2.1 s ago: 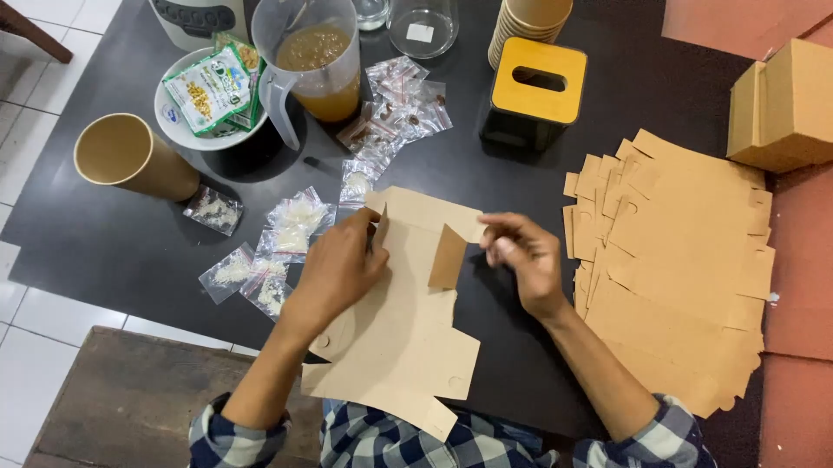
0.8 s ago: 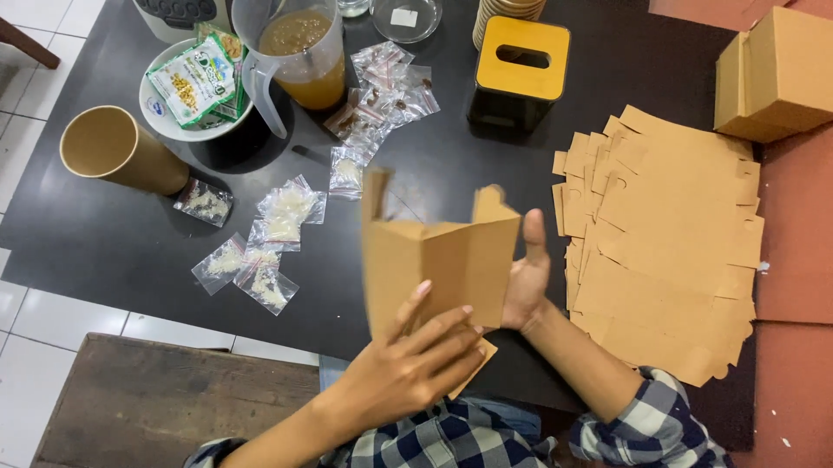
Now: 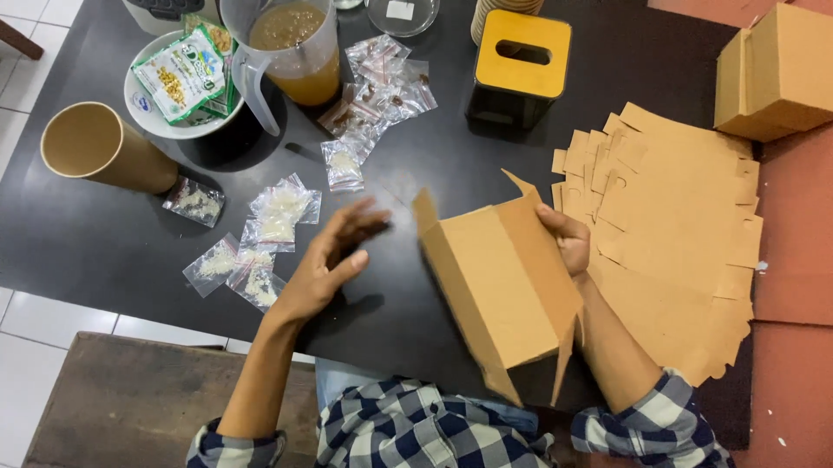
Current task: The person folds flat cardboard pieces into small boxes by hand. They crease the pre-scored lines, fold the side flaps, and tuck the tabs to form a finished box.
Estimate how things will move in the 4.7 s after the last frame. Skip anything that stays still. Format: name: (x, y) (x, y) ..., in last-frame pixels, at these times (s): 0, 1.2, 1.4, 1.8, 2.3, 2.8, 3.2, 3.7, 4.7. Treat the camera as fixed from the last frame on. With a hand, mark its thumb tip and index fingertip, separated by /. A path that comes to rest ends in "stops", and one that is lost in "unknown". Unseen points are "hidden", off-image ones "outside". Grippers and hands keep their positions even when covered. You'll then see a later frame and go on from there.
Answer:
die-cut brown cardboard box blank: (497, 283) (404, 255) (400, 257) (384, 256) (382, 257) (385, 256) (387, 249) stops
left hand: (367, 259)/(373, 196) (318, 249)/(282, 214) (409, 272)/(394, 223) (462, 322)/(454, 235) (459, 313)/(458, 235) (462, 302)/(464, 200) (456, 291)/(465, 209) (456, 287)/(461, 211) (461, 291)/(466, 200)
right hand: (532, 202)/(497, 213) (480, 217)/(474, 213) (475, 214)/(469, 202) (507, 193)/(484, 198) (474, 231)/(457, 221) (455, 294)/(459, 187) (457, 294)/(460, 185) (465, 291)/(463, 181) (462, 288)/(468, 177)

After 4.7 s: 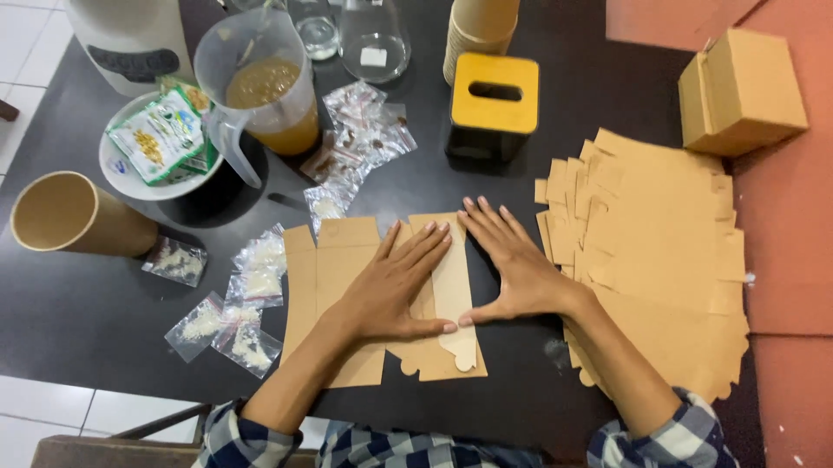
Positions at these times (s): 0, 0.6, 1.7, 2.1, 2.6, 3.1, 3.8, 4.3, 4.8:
die-cut brown cardboard box blank: (383, 299) (384, 300) (383, 299) (382, 298) (384, 299) (384, 300) (383, 299) (382, 304) (381, 317)
left hand: (458, 334)/(454, 240) (456, 332)/(456, 241) (457, 334)/(455, 241) (456, 335)/(455, 241) (456, 335)/(455, 241) (455, 334)/(454, 242) (456, 335)/(456, 242) (462, 326)/(459, 255) (396, 426)/(372, 345)
right hand: (459, 330)/(455, 216) (458, 284)/(461, 209) (458, 292)/(462, 208) (460, 287)/(461, 211) (459, 318)/(455, 220) (460, 288)/(455, 222) (464, 310)/(457, 220) (457, 264)/(450, 227) (479, 299)/(452, 281)

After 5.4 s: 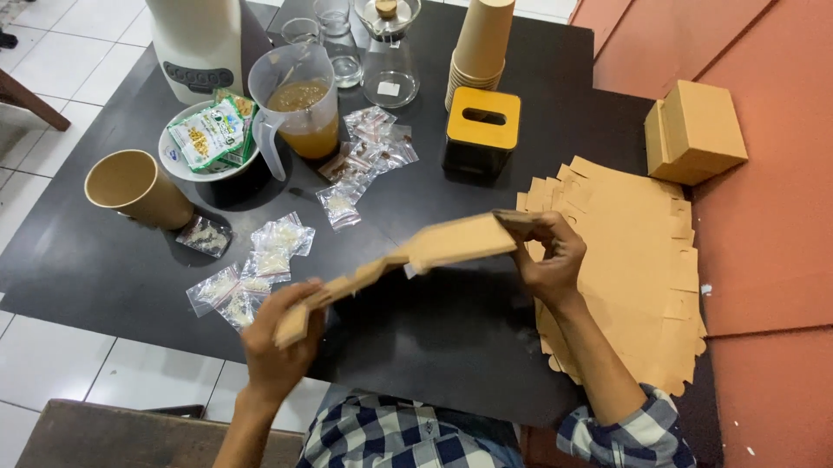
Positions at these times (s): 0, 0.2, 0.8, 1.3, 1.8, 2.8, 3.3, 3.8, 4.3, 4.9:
die-cut brown cardboard box blank: (397, 260) (392, 230) (397, 252) (392, 244) stops
left hand: (322, 306)/(314, 286) (301, 245)/(279, 229) (471, 280)/(459, 208) (455, 288)/(468, 220) (450, 296)/(458, 214) stops
right hand: (508, 233)/(515, 221) (497, 227)/(506, 213) (495, 227)/(484, 240) (460, 267)/(458, 228) (455, 276)/(468, 207) (454, 286)/(472, 231) (457, 261)/(474, 223) (456, 263)/(473, 214) (451, 284)/(470, 193) (463, 224)/(482, 187)

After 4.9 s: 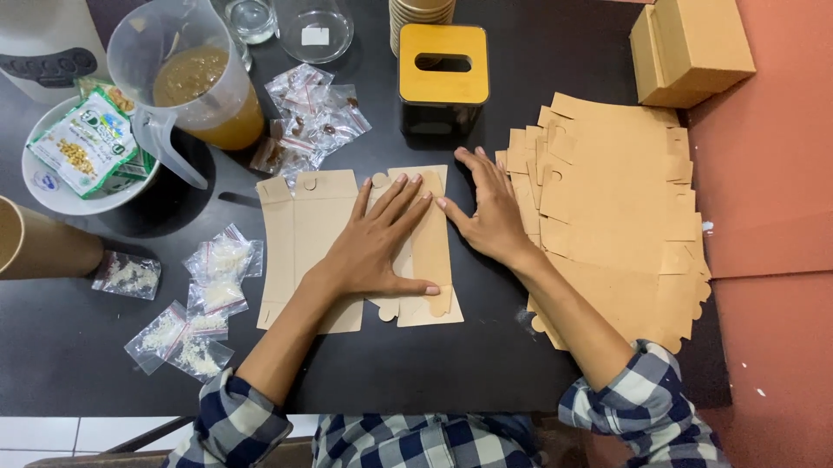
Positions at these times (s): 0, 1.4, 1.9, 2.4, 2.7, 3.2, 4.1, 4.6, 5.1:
die-cut brown cardboard box blank: (358, 248) (359, 247) (359, 248) (358, 249) (354, 259) stops
left hand: (443, 297)/(437, 195) (443, 299)/(438, 193) (442, 302)/(422, 178) (448, 290)/(432, 215) (458, 321)/(428, 256) (466, 349)/(425, 291) (462, 340)/(428, 292) stops
right hand: (440, 202)/(455, 154) (438, 205)/(442, 183) (452, 202)/(447, 182) (448, 224)/(436, 214) (453, 239)/(440, 217) (437, 300)/(414, 220) (439, 300)/(417, 215) (432, 283)/(416, 216) (437, 289)/(419, 216)

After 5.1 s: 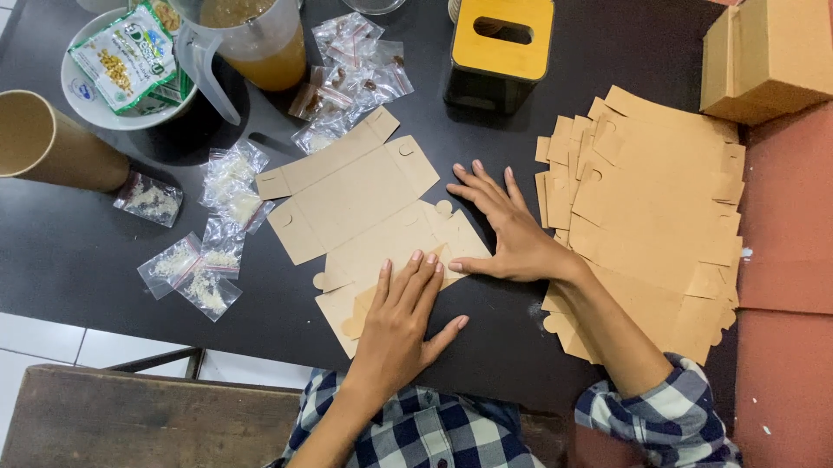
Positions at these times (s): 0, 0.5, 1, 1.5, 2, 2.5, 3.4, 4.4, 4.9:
left hand: (466, 319)/(443, 266) (467, 320)/(443, 265) (440, 311)/(423, 276) (364, 350)/(347, 317) (370, 349)/(347, 308) (379, 320)/(353, 293) (353, 304)/(342, 286) (363, 312)/(339, 278) (367, 316)/(340, 278)
right hand: (451, 265)/(446, 187) (452, 276)/(445, 187) (440, 253)/(444, 190) (437, 254)/(441, 195) (418, 296)/(382, 301) (410, 304)/(369, 309) (398, 327)/(361, 301) (398, 322)/(380, 306) (399, 324)/(381, 306)

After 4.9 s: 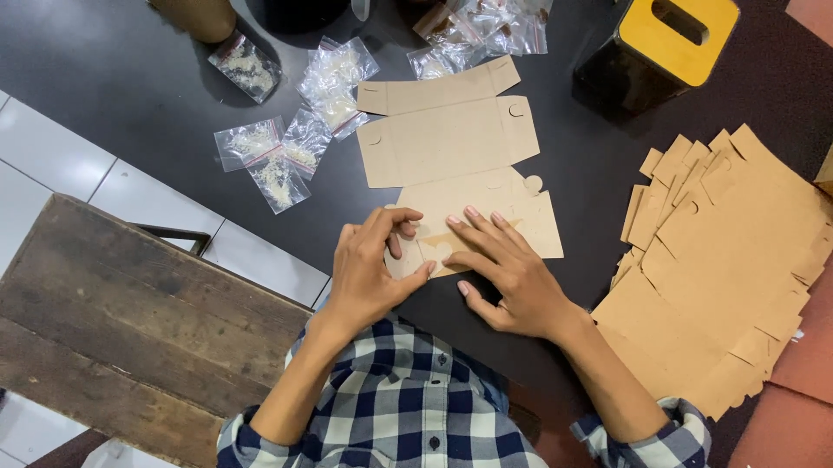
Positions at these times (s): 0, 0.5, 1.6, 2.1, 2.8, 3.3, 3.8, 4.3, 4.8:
die-cut brown cardboard box blank: (454, 172) (454, 171) (455, 172) (454, 172) (454, 172) (454, 172) (446, 191) (454, 190) (447, 192)
left hand: (428, 265)/(420, 218) (429, 274)/(422, 220) (426, 276)/(421, 212) (420, 245)/(422, 211) (427, 270)/(424, 212) (455, 261)/(434, 231) (443, 308)/(468, 301) (471, 303)/(500, 272) (495, 304)/(566, 267)
right hand: (457, 283)/(445, 260) (458, 283)/(444, 260) (457, 282)/(445, 262) (457, 283)/(445, 260) (456, 283)/(443, 260) (493, 255)/(498, 210) (549, 242)/(549, 210) (569, 256)/(548, 246) (560, 261)/(556, 252)

